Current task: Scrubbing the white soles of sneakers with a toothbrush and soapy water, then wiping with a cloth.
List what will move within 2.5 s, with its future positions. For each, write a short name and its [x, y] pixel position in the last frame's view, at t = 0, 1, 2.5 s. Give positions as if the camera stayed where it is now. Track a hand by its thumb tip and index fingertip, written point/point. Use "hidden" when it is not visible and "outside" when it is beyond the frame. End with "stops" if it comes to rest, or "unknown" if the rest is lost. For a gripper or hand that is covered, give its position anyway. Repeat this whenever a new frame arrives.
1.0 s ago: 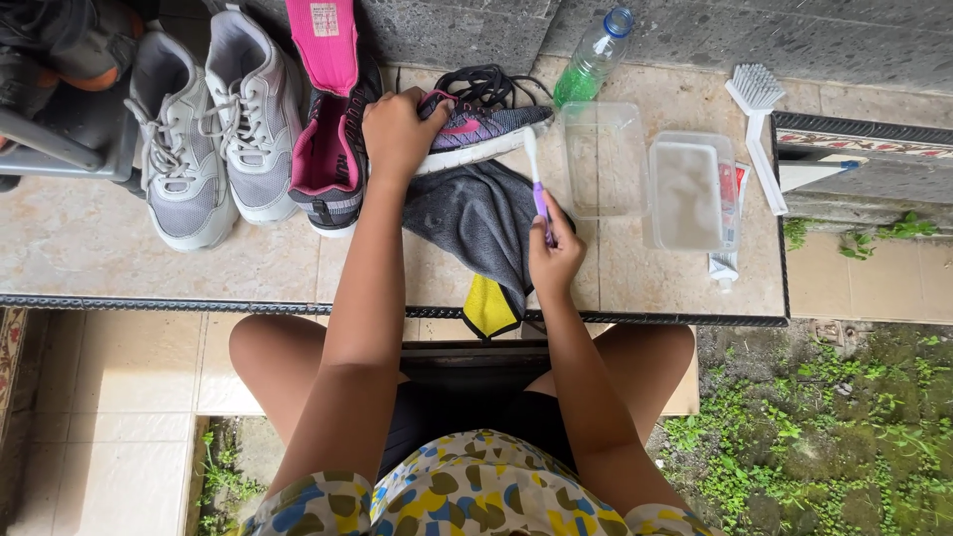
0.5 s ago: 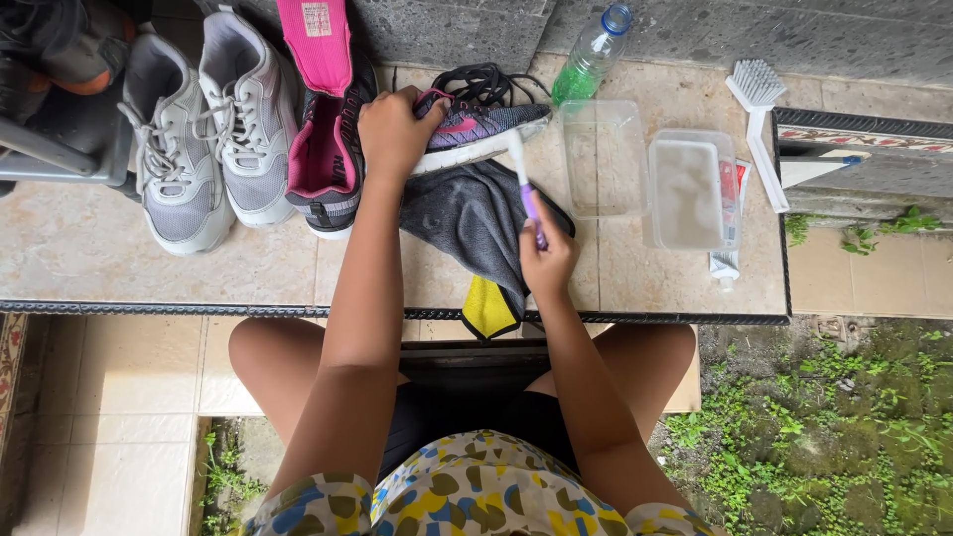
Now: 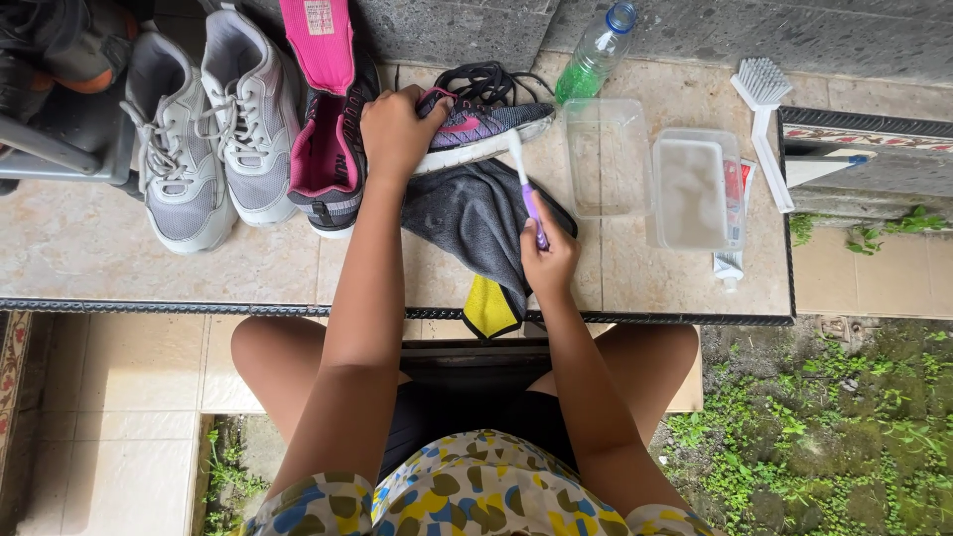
purple and white toothbrush: [527, 191] [638, 172] [628, 162]
left hand: [449, 101]/[423, 111] [446, 108]/[423, 114] [433, 93]/[400, 119]
right hand: [531, 222]/[535, 199] [641, 207]/[646, 193] [637, 191]/[634, 182]

